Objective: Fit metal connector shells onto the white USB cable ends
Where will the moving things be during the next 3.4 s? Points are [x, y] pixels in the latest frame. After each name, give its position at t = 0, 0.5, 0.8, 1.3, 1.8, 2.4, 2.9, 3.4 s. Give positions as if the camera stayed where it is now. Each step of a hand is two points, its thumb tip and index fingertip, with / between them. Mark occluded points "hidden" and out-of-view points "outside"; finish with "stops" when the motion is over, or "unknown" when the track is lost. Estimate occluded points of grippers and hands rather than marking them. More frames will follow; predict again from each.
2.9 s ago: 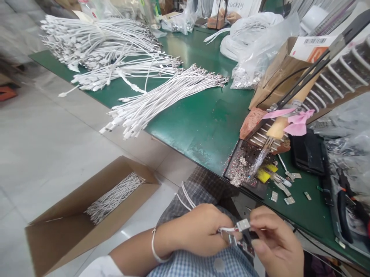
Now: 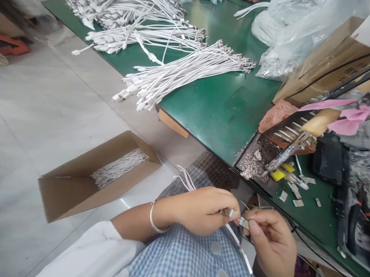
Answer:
bunch of white USB cables: [229, 216] [231, 203] [238, 188] [246, 178] [247, 178] [246, 178] [244, 181] [242, 185]
thin solder wire: [247, 206] [251, 201] [256, 203] hidden hidden hidden hidden hidden
left hand: [231, 218]/[229, 226] [242, 205]/[235, 208] [250, 186]/[242, 191] [256, 174]/[251, 179] [258, 174]/[253, 180] [258, 174]/[253, 180] [253, 178]/[249, 183] [255, 182]/[248, 189]
right hand: [252, 221]/[252, 223] [262, 216]/[258, 213] [259, 205]/[261, 200] [263, 187]/[270, 191] [263, 186]/[270, 190] [264, 185]/[268, 189] [258, 188]/[263, 193] [261, 197]/[267, 204]

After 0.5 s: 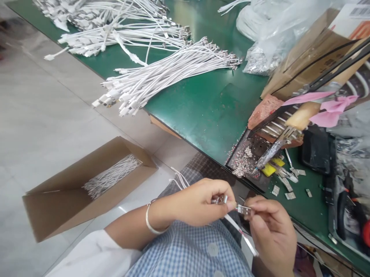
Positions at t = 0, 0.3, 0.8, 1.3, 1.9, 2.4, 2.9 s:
bunch of white USB cables: [224, 205] [231, 189] [237, 178] [239, 178] [238, 178] [236, 181] [234, 185]
left hand: [235, 206]/[229, 210] [242, 185]/[235, 191] [247, 174]/[243, 178] [249, 173]/[245, 179] [248, 173]/[245, 179] [244, 177]/[241, 183] [246, 181]/[240, 189]
right hand: [255, 215]/[252, 212] [253, 204]/[254, 199] [255, 186]/[262, 190] [255, 184]/[261, 188] [255, 183]/[259, 188] [250, 187]/[255, 192] [254, 196]/[259, 202]

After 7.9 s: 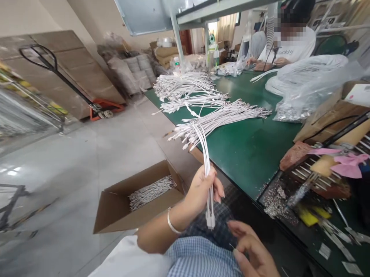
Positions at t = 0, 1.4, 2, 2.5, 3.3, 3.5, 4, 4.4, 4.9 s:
bunch of white USB cables: [208, 177] [254, 227] [254, 227] [252, 225] [257, 237] stops
thin solder wire: [233, 247] [302, 255] [307, 248] [305, 251] [306, 248] [307, 246] [308, 247] [307, 247] [308, 251]
left hand: [214, 168]/[214, 175] [266, 240]/[264, 264] [271, 253]/[255, 254] [264, 244]/[256, 249] [268, 246]/[265, 253] [268, 246]/[263, 253] [270, 252]/[268, 253] stops
right hand: [231, 250]/[232, 259] outside/[303, 274] [283, 256]/[277, 251] [269, 254]/[272, 258] [270, 250]/[264, 269] [277, 252]/[270, 259] [279, 254]/[271, 259] [282, 256]/[274, 263] [276, 257]/[274, 264]

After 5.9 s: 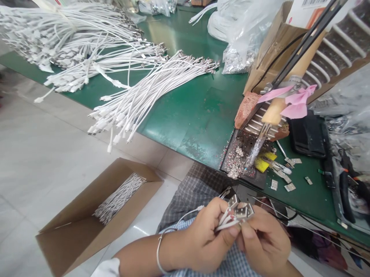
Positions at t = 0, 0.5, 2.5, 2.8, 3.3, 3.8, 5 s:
bunch of white USB cables: [227, 220] [213, 201] [212, 203] [210, 205] [212, 209] [210, 211] [208, 221]
red-handled scissors: hidden hidden [282, 236] [246, 239] [240, 237] [238, 236] [241, 234]
left hand: [239, 234]/[236, 229] [229, 211]/[226, 213] [232, 211]/[221, 216] [228, 213]/[220, 217] [229, 217]/[222, 218] [226, 217]/[222, 219] [225, 231]/[230, 245]
right hand: [244, 224]/[241, 240] [253, 217]/[253, 219] [267, 249]/[265, 216] [231, 252]/[233, 218] [228, 227]/[227, 214] [227, 222]/[224, 213] [226, 221]/[221, 222]

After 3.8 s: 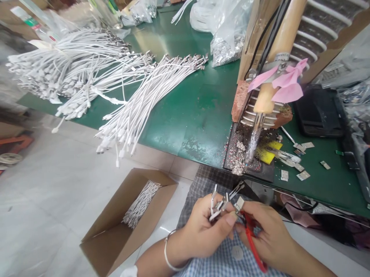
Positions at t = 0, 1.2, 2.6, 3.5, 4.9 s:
bunch of white USB cables: [218, 211] [218, 221] [213, 217] [214, 216] [213, 213]
left hand: [233, 217]/[231, 219] [235, 231]/[244, 243] [233, 224]/[241, 228] [233, 221]/[237, 233] [234, 224]/[236, 231]
right hand: [238, 220]/[234, 212] [237, 219]/[233, 220] [231, 229]/[234, 236] [238, 219]/[234, 221] [245, 219]/[235, 221]

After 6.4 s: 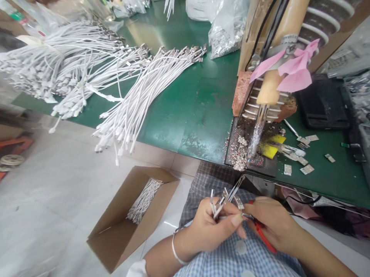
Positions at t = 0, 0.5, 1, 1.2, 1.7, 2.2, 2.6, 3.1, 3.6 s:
left hand: [241, 220]/[243, 231] [237, 215]/[245, 217] [239, 217]/[244, 225] [240, 217]/[244, 227] [242, 218]/[242, 230] [241, 217]/[242, 230] [239, 217]/[241, 224] [238, 220]/[240, 225] [240, 222]/[242, 233]
right hand: [251, 216]/[240, 215] [239, 217]/[241, 226] [244, 214]/[239, 214] [244, 214]/[240, 214] [248, 214]/[240, 213] [247, 213]/[239, 213] [244, 216]/[239, 215] [246, 216]/[247, 224] [246, 216]/[244, 224]

